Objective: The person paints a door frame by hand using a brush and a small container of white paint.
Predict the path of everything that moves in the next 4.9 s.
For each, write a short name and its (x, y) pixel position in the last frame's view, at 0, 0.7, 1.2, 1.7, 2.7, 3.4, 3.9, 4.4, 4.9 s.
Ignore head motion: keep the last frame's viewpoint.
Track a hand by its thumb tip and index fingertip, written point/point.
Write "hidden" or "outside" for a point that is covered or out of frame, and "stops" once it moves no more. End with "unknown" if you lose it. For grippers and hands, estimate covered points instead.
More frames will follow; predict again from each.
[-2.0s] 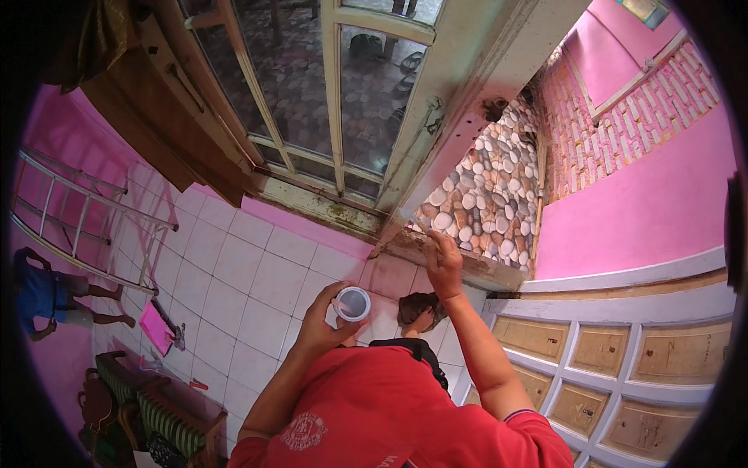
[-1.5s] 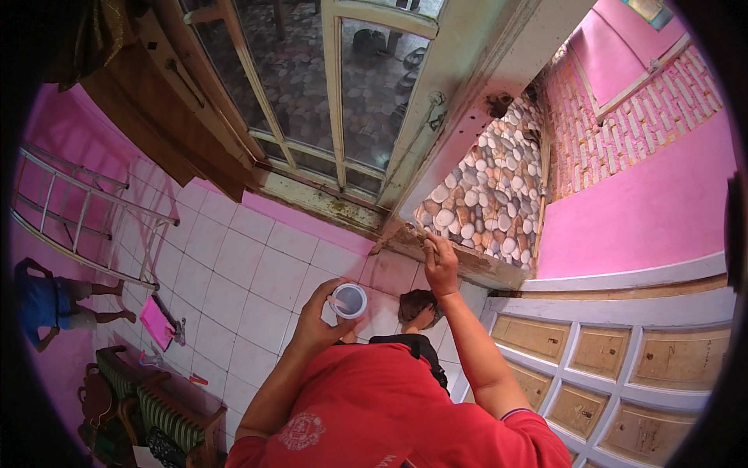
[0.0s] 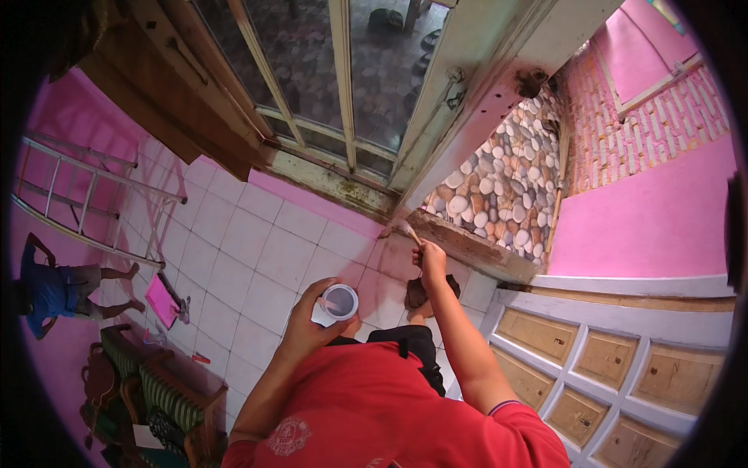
small white paint container: (339, 303) (338, 303) (338, 304) (331, 310) (352, 294) (359, 285) (365, 283) (361, 283) (355, 285)
wooden-handled paintbrush: (413, 235) (405, 236) (413, 228) (411, 226) (468, 196) (492, 164) (495, 161) (485, 180) (448, 215)
left hand: (349, 321)/(334, 280) (347, 322)/(334, 281) (348, 323)/(335, 281) (343, 328)/(328, 288) (360, 314)/(347, 271) (368, 306)/(357, 264) (373, 304)/(366, 262) (375, 305)/(365, 262) unknown
right hand: (425, 239)/(419, 237) (410, 238)/(401, 241) (418, 232)/(411, 236) (420, 238)/(410, 241) (468, 230)/(467, 215) (493, 202)/(500, 179) (495, 196)/(508, 175) (490, 206)/(501, 182) (454, 234)/(460, 217)

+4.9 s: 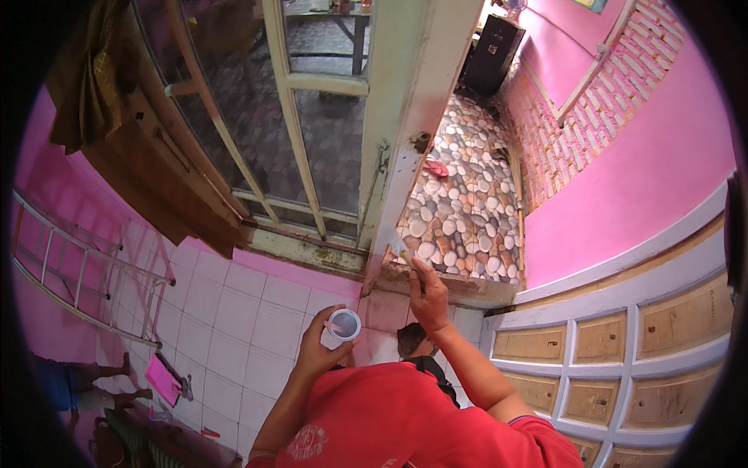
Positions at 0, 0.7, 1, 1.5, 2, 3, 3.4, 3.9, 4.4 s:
small white paint container: (340, 328) (333, 332) (330, 326) (336, 314) (335, 317) (340, 317) (351, 313) (362, 308) (355, 306)
wooden-handled paintbrush: (406, 256) (390, 272) (393, 283) (380, 315) (350, 324) (360, 320) (384, 312) (400, 311) (398, 294)
right hand: (414, 271)/(416, 255) (398, 282)/(399, 274) (408, 293)/(407, 284) (410, 322)/(411, 314) (368, 332)/(364, 320) (374, 323)/(377, 314) (412, 312)/(408, 312) (425, 315)/(418, 311) (412, 304)/(409, 300)

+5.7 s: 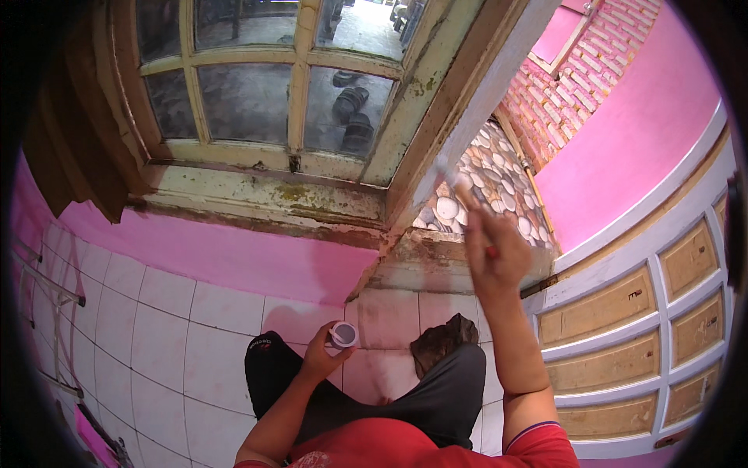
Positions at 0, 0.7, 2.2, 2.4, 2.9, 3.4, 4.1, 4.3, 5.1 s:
wooden-handled paintbrush: (465, 197) (475, 202) (528, 116) (440, 233) (433, 240) (430, 255) (424, 249) (436, 220) (418, 247)
right hand: (465, 221)/(472, 215) (479, 213)/(488, 210) (524, 163)/(535, 145) (440, 262)/(447, 246) (440, 261)/(445, 249) (447, 268)/(450, 255) (444, 258)/(443, 246) (456, 239)/(454, 227) (436, 262)/(435, 251)

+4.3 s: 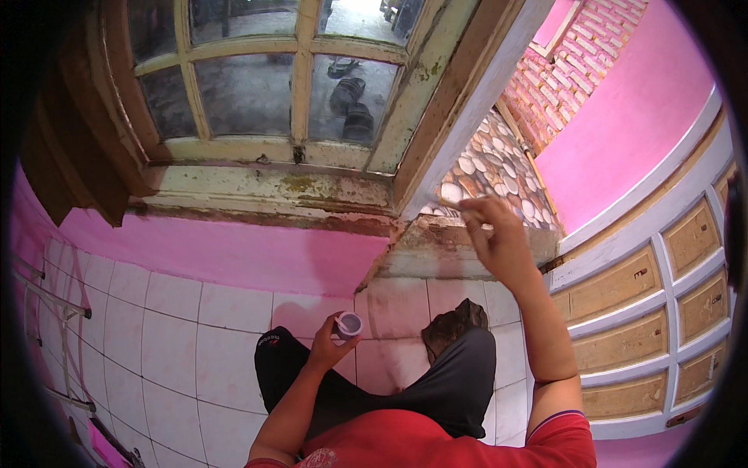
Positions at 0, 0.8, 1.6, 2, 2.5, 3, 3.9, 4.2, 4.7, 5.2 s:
small white paint container: (346, 326) (347, 325) (351, 322) (350, 323) (351, 321) (356, 315) (365, 299) (351, 311) stops
wooden-handled paintbrush: (446, 204) (429, 232) (370, 323) (366, 320) (373, 316) (393, 311) (432, 240) (425, 251) (424, 247) (423, 245)
left hand: (360, 336)/(347, 314) (361, 337)/(346, 312) (360, 335)/(346, 304) (358, 334)/(345, 305) (359, 332)/(345, 304) (370, 326)/(352, 299) (380, 311)/(361, 285) (366, 321)/(345, 297) stops
right hand: (467, 222)/(465, 210) (448, 246)/(446, 235) (382, 328)/(381, 319) (371, 328)/(372, 321) (383, 318)/(383, 312) (416, 310)/(411, 310) (449, 254)/(450, 241) (446, 265)/(444, 250) (444, 261)/(440, 248) (445, 256)/(442, 243)

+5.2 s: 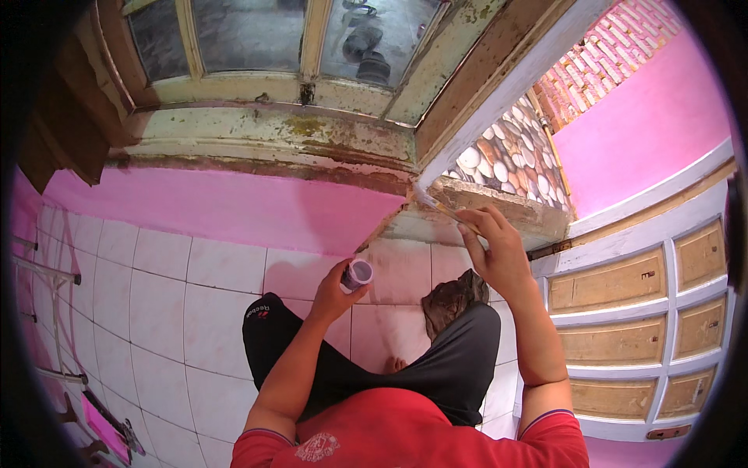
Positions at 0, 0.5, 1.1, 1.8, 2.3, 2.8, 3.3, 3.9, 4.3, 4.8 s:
wooden-handled paintbrush: (445, 209) (495, 165) (477, 184) (476, 182) (437, 213) (434, 212) (439, 204) (393, 286) (378, 282) (384, 280)
right hand: (469, 226)/(467, 211) (522, 198)/(523, 180) (508, 209)/(505, 192) (497, 210)/(495, 194) (451, 229)/(448, 216) (444, 231)/(444, 218) (453, 228)/(455, 215) (406, 295)/(408, 285) (382, 290)/(383, 281) (395, 282)/(397, 277)

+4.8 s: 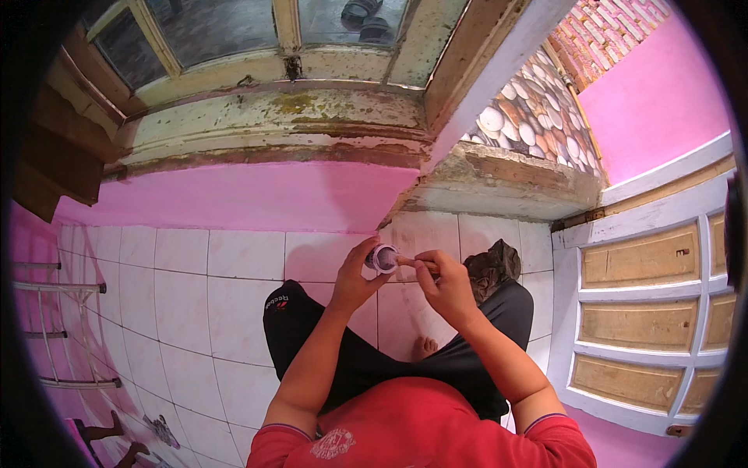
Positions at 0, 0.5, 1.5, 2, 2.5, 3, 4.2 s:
wooden-handled paintbrush: (407, 262) (427, 260) (465, 183) (468, 174) (470, 169) (471, 178) (430, 196)
right hand: (418, 264)/(421, 258) (449, 261)/(442, 259) (481, 209)/(485, 192) (485, 206)/(488, 188) (490, 198)/(493, 181) (494, 206)/(495, 189) (441, 219)/(442, 206)

